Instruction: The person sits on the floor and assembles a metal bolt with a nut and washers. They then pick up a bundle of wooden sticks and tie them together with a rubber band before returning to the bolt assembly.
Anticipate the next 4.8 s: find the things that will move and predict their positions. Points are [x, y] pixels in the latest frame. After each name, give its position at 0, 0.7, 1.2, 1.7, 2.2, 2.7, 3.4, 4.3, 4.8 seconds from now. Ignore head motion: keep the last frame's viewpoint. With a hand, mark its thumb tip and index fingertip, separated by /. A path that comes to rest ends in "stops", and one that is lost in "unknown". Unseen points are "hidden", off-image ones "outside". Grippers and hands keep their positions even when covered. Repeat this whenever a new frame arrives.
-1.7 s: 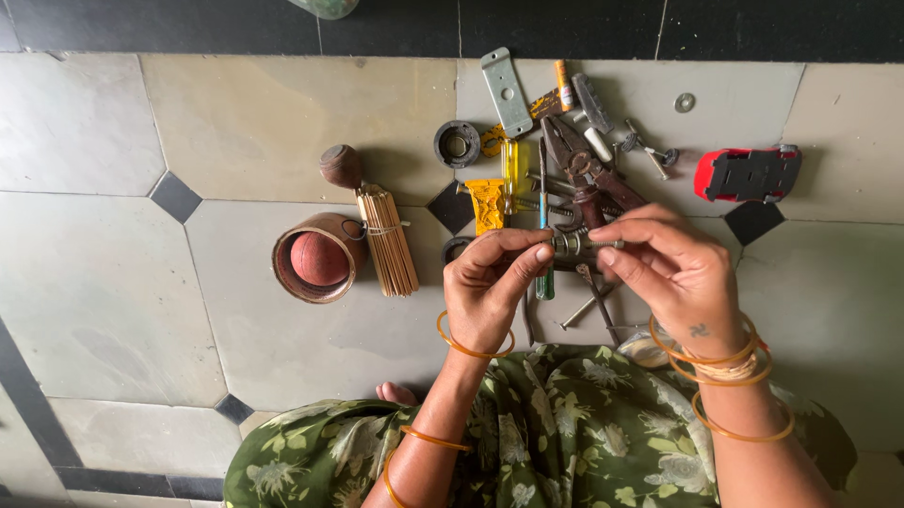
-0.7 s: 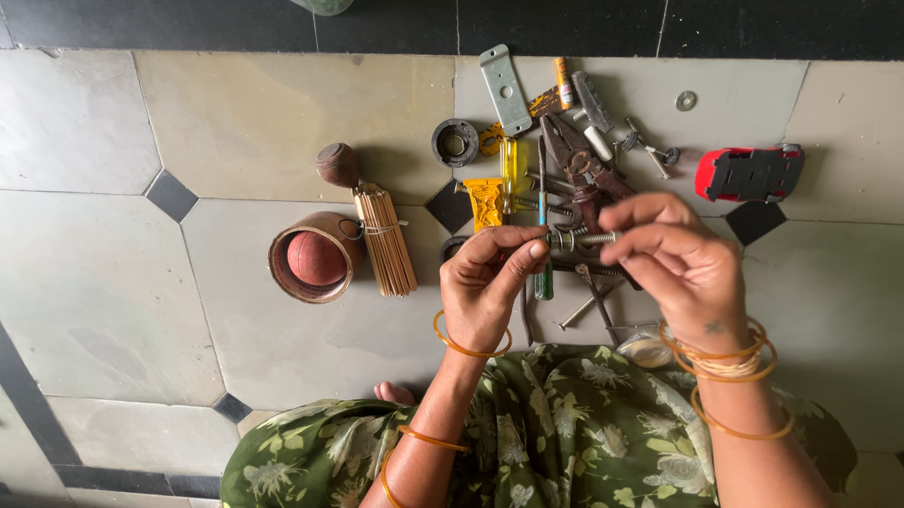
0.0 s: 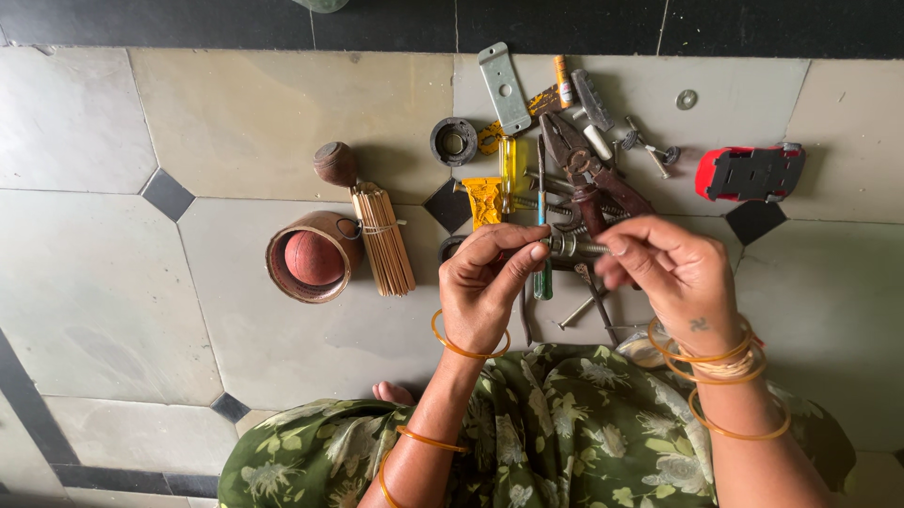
small hex nut: [614, 237] [614, 238] [622, 239] [619, 242] [622, 250] [623, 229] [628, 234] stops
right hand: [613, 241]/[602, 236] [642, 239]/[635, 213] [626, 231]/[606, 218] [618, 233]/[610, 229] [625, 240]/[619, 229] [646, 238]/[638, 222] [633, 241]/[631, 230] [658, 236]/[648, 226] [641, 230]/[631, 204]

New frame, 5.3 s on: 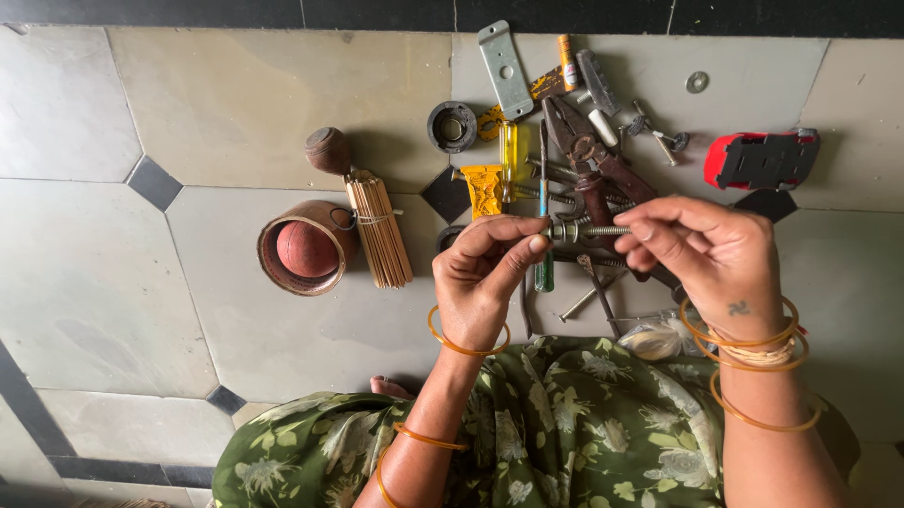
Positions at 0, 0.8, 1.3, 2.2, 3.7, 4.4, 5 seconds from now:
metal bolt with washers: [588, 231] [591, 231] [588, 229] [589, 224] [590, 233] [570, 200] [578, 216]
pliers with dark red handles: [588, 154] [588, 154] [588, 154] [588, 154] [630, 163] [630, 139] [630, 139]
green-handled screwdriver: [544, 206] [544, 206] [544, 206] [544, 206] [556, 159] stops
small white cylinder: [603, 127] [603, 127] [603, 127] [603, 127] [615, 123] [618, 104] [618, 104]
left hand: [539, 246]/[538, 226] [542, 246]/[541, 226] [542, 246]/[541, 227] [531, 241]/[530, 223] [546, 238]/[530, 235] [515, 225]/[502, 225] [532, 232]/[529, 213]
right hand: [642, 219]/[626, 211] [641, 220]/[629, 213] [643, 223]/[635, 215] [717, 192]/[705, 187] [638, 260]/[623, 238] [621, 256]/[619, 244] [611, 257]/[605, 243]

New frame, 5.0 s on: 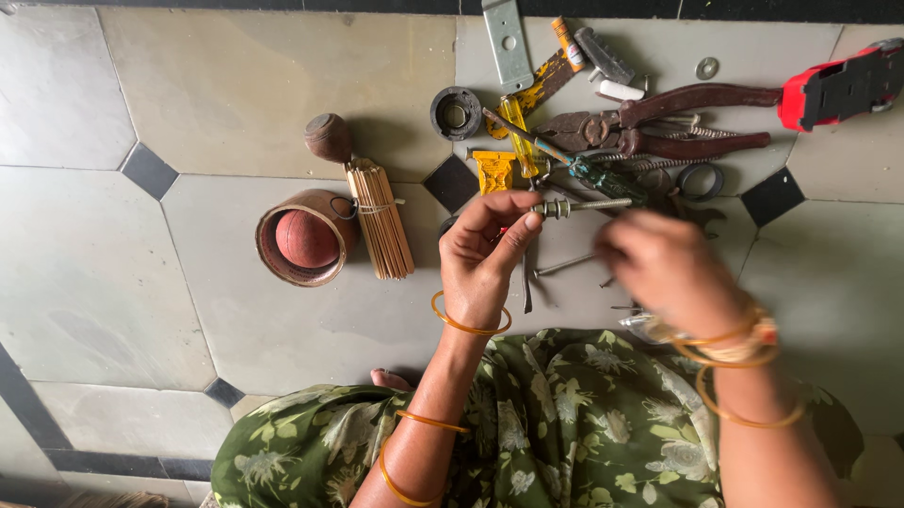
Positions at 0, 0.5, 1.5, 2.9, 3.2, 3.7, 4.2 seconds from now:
metal bolt with washers: [581, 206] [615, 226] [604, 226] [608, 232] [597, 233] stops
left hand: [534, 222]/[531, 202] [573, 246]/[574, 220] [561, 239]/[561, 218] [570, 241]/[571, 218] [573, 240]/[575, 221] [568, 239]/[567, 217] [566, 237]/[567, 218]
right hand: [613, 248]/[608, 234] [605, 240]/[600, 221] [649, 236]/[650, 226] [619, 244]/[624, 236] [612, 238]/[603, 230] [611, 239]/[606, 227] [618, 242]/[613, 230]

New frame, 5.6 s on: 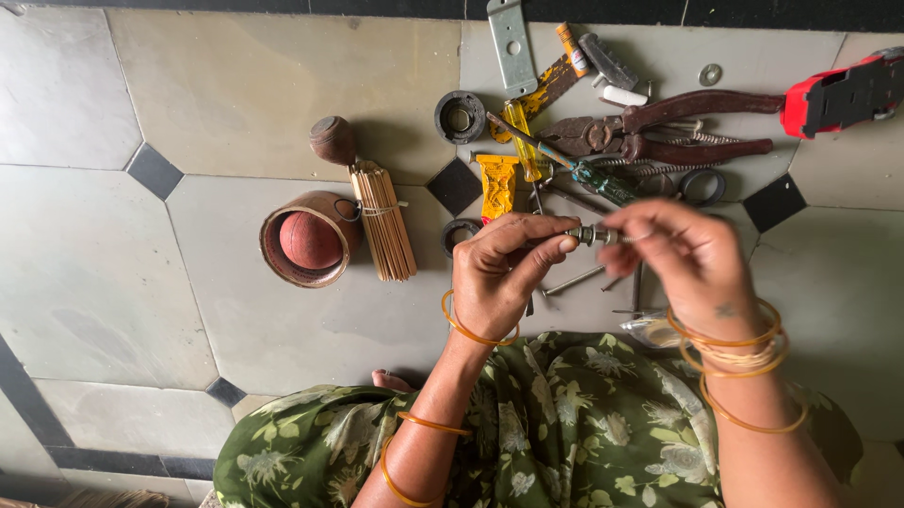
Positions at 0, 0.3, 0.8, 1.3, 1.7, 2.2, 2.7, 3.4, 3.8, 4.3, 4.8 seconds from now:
metal bolt with washers: [607, 234] [612, 232] [615, 237] [604, 236] [614, 238] [601, 235] [597, 220] [584, 215] [581, 214] [597, 229] [593, 226]
small hex nut: [612, 236] [605, 232] [614, 237] [611, 238] [614, 238] [616, 236] [599, 221] [591, 215] [584, 214] [601, 229] [616, 227]
left hand: [567, 244]/[569, 223] [565, 243]/[564, 222] [567, 244]/[567, 223] [565, 244]/[565, 223] [566, 244]/[566, 223] [564, 245]/[564, 223] [549, 234]/[547, 214] [541, 225]/[535, 206] [537, 224]/[532, 205] [550, 234]/[546, 217] [557, 237]/[554, 217]
right hand: [627, 237]/[612, 223] [639, 240]/[640, 229] [621, 249]/[606, 221] [633, 238]/[614, 226] [630, 250]/[618, 220] [622, 235]/[606, 221] [676, 240]/[639, 239] [676, 300]/[628, 216] [627, 287]/[613, 246] [614, 240]/[613, 231] [626, 243]/[621, 235]

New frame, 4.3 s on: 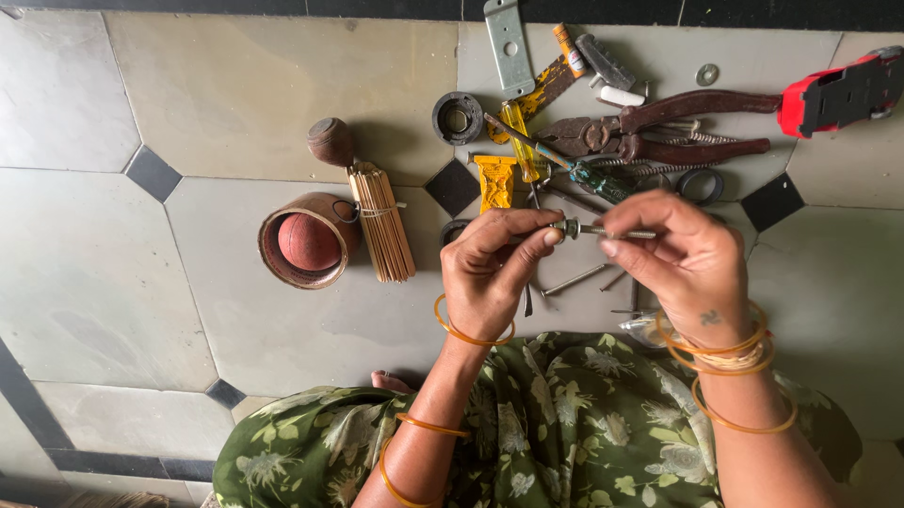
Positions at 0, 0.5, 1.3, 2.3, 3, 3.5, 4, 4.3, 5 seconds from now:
metal bolt with washers: [599, 230] [595, 227] [599, 228] [602, 227] [594, 231] [594, 224] [592, 224] [589, 230] [650, 231]
small hex nut: [603, 230] [618, 228] [618, 230] [622, 228] [619, 236] [622, 222] [620, 222] [620, 230] [621, 248]
left hand: [552, 235]/[548, 218] [559, 238]/[556, 218] [556, 236]/[553, 217] [553, 234]/[551, 215] [555, 233]/[551, 215] [555, 232]/[551, 216] [554, 232]/[552, 216] [555, 233]/[554, 215] [588, 256]/[580, 202]
right hand: [616, 241]/[615, 233] [628, 245]/[623, 236] [615, 236]/[609, 223] [628, 247]/[623, 211] [620, 234]/[611, 222] [633, 229]/[627, 223] [629, 233]/[626, 225] [611, 243]/[606, 228] [655, 232]/[649, 224]

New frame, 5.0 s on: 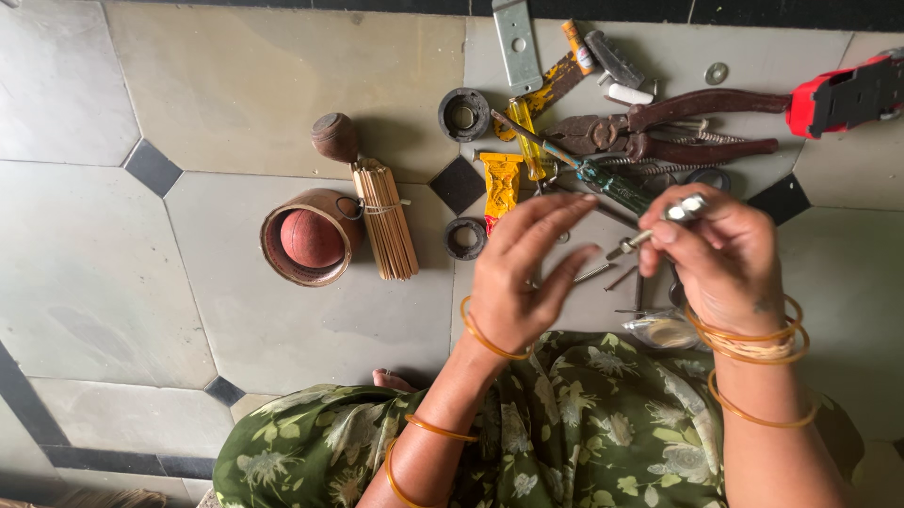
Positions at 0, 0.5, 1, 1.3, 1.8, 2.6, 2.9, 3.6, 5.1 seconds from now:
metal bolt with washers: [655, 229] [647, 238] [634, 238] [636, 239] [634, 240] [635, 242] [637, 243] [636, 243] [646, 240]
small hex nut: [626, 246] [611, 243] [596, 241] [595, 241] stops
left hand: [593, 254]/[587, 199] [597, 249]/[591, 250] [600, 258]/[578, 225] [585, 243]/[582, 238] [602, 264]/[587, 229] [604, 262]/[591, 236] [611, 266]/[589, 231] [603, 268]/[589, 229] [589, 250]/[583, 234]
right hand: [660, 230]/[654, 221] [639, 238]/[639, 230] [636, 241]/[638, 229] [637, 242]/[640, 228] [633, 240]/[638, 232] [639, 242]/[641, 232] [643, 239]/[645, 230] [643, 238]/[646, 231] [653, 236]/[655, 228]

